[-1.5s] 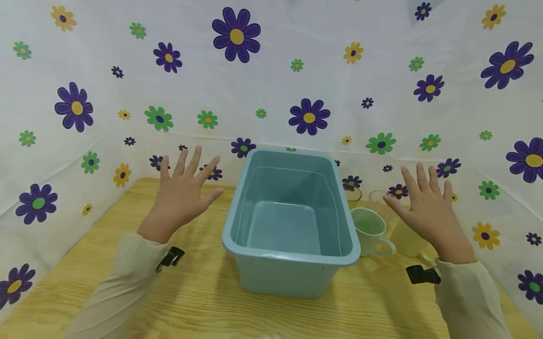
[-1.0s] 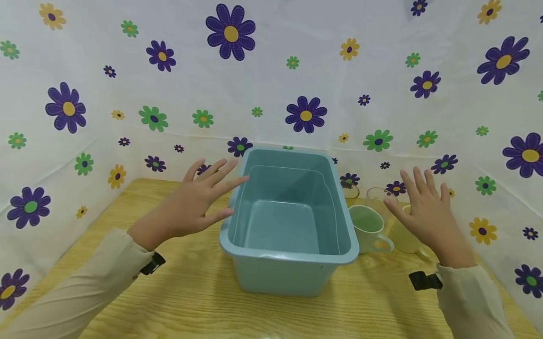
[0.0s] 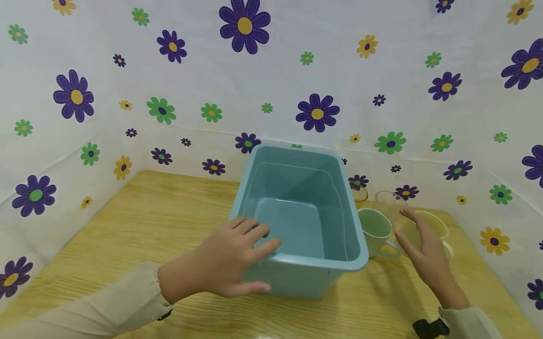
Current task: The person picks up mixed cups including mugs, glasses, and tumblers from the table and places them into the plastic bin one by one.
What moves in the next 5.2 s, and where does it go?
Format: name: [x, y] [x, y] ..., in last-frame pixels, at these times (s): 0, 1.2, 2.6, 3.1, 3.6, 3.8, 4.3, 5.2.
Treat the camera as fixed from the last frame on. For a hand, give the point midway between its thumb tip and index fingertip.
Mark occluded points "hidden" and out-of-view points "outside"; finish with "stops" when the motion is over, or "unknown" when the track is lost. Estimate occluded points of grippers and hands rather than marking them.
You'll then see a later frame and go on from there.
left hand: [268, 259] [255, 263] [244, 256] unknown
right hand: [382, 215] [375, 227] [377, 235] [379, 235] [372, 228] [370, 227] [366, 225] [365, 225]

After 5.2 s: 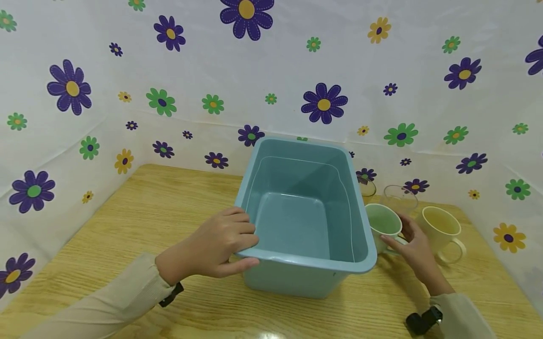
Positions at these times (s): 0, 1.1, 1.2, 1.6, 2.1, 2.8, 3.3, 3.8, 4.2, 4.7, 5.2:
left hand: [245, 249] [244, 249] [244, 249] [245, 249] [247, 249] [252, 248] [251, 248] [244, 242] [245, 247] [268, 261] [267, 264]

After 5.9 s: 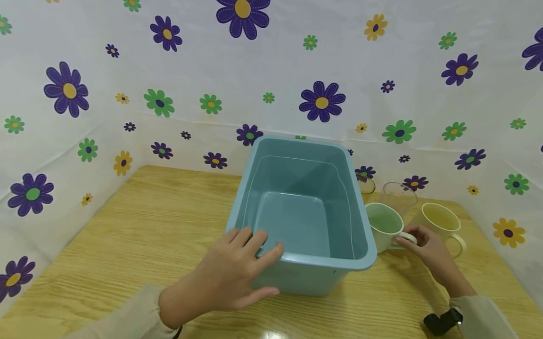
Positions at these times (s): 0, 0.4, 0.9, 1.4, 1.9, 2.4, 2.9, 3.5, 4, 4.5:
right hand: [382, 231] [381, 238] [375, 238] [377, 239] [380, 238] [384, 237] [385, 236] [392, 233] [395, 231] [398, 226]

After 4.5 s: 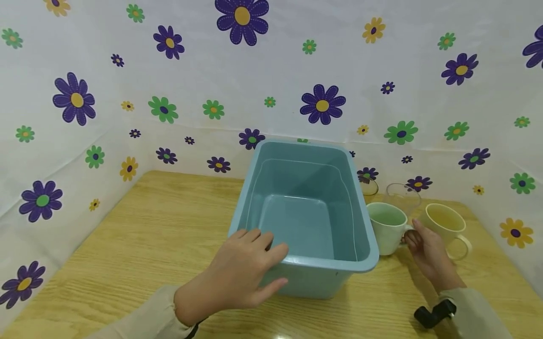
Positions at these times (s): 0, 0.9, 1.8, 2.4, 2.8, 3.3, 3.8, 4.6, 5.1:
pale green mug: [387, 229] [387, 227] [391, 227] [402, 216] [409, 209] [417, 203] [420, 197] [424, 188] [422, 182]
right hand: [402, 227] [399, 225] [407, 223] [424, 214] [433, 207] [442, 200] [447, 192] [453, 184] [454, 174]

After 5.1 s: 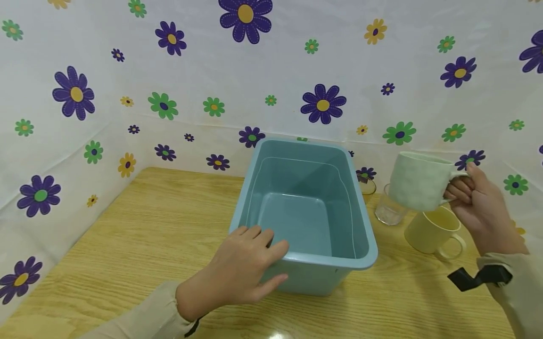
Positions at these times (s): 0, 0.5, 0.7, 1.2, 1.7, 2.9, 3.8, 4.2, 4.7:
pale green mug: [420, 182] [407, 174] [405, 169] [394, 155] [382, 146] [340, 131] [312, 129] [302, 132] [294, 142]
right hand: [451, 174] [440, 164] [439, 158] [429, 144] [415, 136] [372, 121] [339, 120] [327, 123] [315, 130]

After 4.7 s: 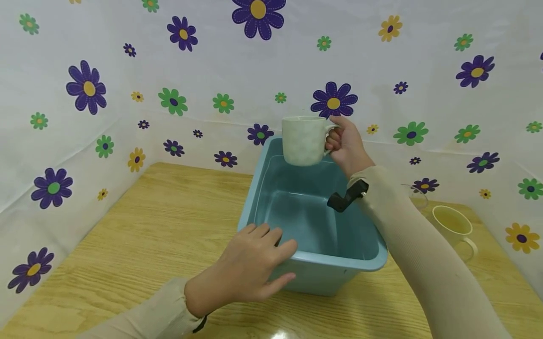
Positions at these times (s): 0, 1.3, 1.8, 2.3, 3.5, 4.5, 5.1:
pale green mug: [304, 140] [296, 168] [295, 174] [293, 181] [291, 188] [299, 190] [293, 188]
right hand: [325, 129] [302, 145] [299, 151] [291, 160] [289, 170] [307, 178] [300, 184]

